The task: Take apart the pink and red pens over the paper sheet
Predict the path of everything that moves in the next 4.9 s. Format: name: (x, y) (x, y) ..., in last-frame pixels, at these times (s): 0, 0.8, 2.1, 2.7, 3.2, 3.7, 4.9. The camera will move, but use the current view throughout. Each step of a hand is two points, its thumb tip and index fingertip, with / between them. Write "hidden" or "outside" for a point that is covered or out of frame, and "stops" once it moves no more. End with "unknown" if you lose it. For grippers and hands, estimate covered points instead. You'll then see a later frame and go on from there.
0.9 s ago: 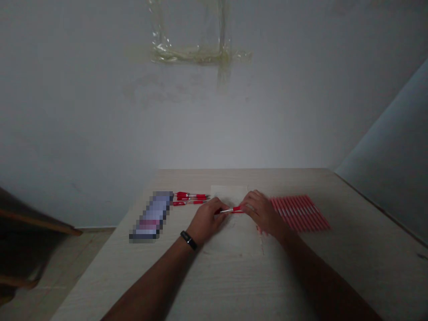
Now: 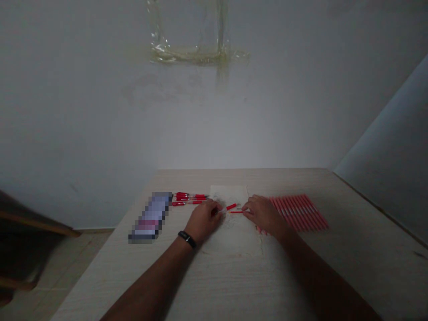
thin red ink refill: (243, 212) (245, 208) (247, 203) (249, 196) (245, 200) (240, 206) hidden
right hand: (244, 213)/(243, 213) (243, 209)/(239, 206) (246, 204)/(244, 206) (253, 196)/(249, 197) (248, 200)/(245, 201) (243, 206)/(243, 205) (241, 210)/(241, 209)

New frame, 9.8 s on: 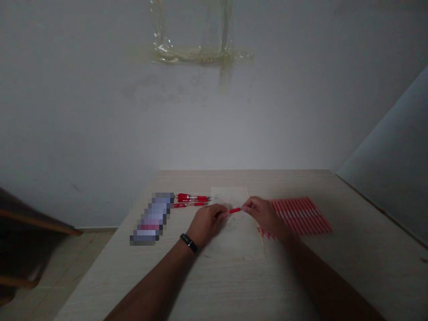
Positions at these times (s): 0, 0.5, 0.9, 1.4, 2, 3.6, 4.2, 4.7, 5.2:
red pen with clear barrel: (226, 213) (227, 212) (226, 213) (226, 214) (230, 211) (226, 208) (226, 208) (237, 204) (238, 216)
left hand: (227, 215)/(229, 216) (229, 215)/(230, 215) (228, 215)/(230, 215) (227, 216)/(230, 215) (229, 213)/(232, 210) (229, 210)/(226, 209) (229, 209)/(226, 209) (227, 209)/(222, 208) (220, 223)/(228, 218)
right hand: (244, 208)/(245, 212) (244, 209)/(246, 212) (243, 211)/(246, 213) (242, 211)/(245, 219) (245, 204)/(246, 212) (244, 214)/(239, 215) (242, 216)/(239, 214) (251, 202)/(250, 203) (239, 215)/(237, 216)

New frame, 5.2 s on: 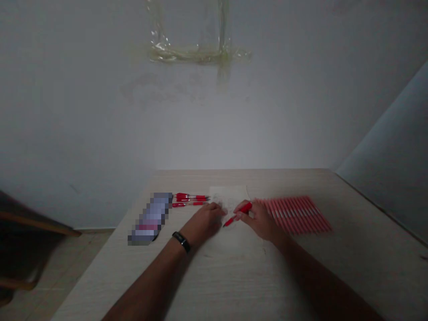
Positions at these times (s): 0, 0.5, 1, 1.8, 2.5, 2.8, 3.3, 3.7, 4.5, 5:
red pen with clear barrel: (237, 215) (239, 215) (240, 216) (247, 206) (233, 208) (225, 202) (224, 204) (225, 205) (223, 205) (234, 222)
left hand: (219, 222)/(227, 217) (216, 224)/(227, 217) (215, 224)/(228, 218) (217, 224)/(228, 218) (229, 208)/(233, 204) (219, 199)/(224, 199) (218, 199)/(223, 200) (218, 199)/(224, 201) (217, 198)/(223, 200) (233, 222)/(235, 220)
right hand: (238, 213)/(236, 214) (238, 214)/(238, 218) (239, 215)/(239, 218) (245, 205)/(247, 207) (237, 211)/(241, 209) (246, 205)/(240, 203) (245, 207)/(240, 205) (245, 208)/(240, 206) (243, 210)/(240, 207) (246, 204)/(245, 201)

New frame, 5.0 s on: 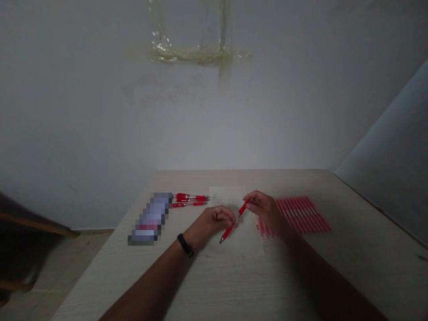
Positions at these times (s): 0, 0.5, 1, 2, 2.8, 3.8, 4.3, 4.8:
red pen with clear barrel: (234, 222) (222, 205) (223, 206) (270, 190) (265, 189) stops
red pen with clear barrel: (187, 204) (187, 204) (187, 204) (187, 204) (187, 204) (187, 204) (187, 214) (193, 207)
left hand: (233, 223)/(235, 220) (226, 210)/(223, 208) (227, 210)/(224, 208) (226, 217)/(227, 213) (228, 219)/(230, 215) (204, 215)/(206, 204) (195, 211)/(199, 207) (203, 209)/(205, 209)
right hand: (246, 205)/(245, 202) (235, 218)/(234, 214) (235, 218)/(234, 215) (276, 198)/(277, 199) (271, 191)/(275, 195) (244, 213)/(243, 215) stops

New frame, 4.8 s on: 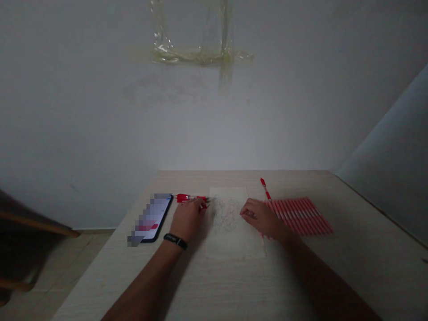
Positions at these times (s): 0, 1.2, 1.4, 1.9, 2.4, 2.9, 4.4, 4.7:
red pen with clear barrel: (193, 208) (219, 217) (219, 218) (219, 217) (223, 220) (221, 217) stops
left hand: (203, 210)/(205, 210) (229, 219)/(227, 221) (228, 220)/(228, 222) (230, 219)/(229, 222) (232, 219)/(232, 228) (230, 218)/(229, 221) stops
right hand: (243, 215)/(243, 217) (236, 216)/(238, 224) (236, 217)/(238, 225) (236, 214)/(239, 222) (237, 213)/(243, 224) (239, 213)/(240, 222) (239, 216)/(237, 212) (240, 215)/(239, 215)

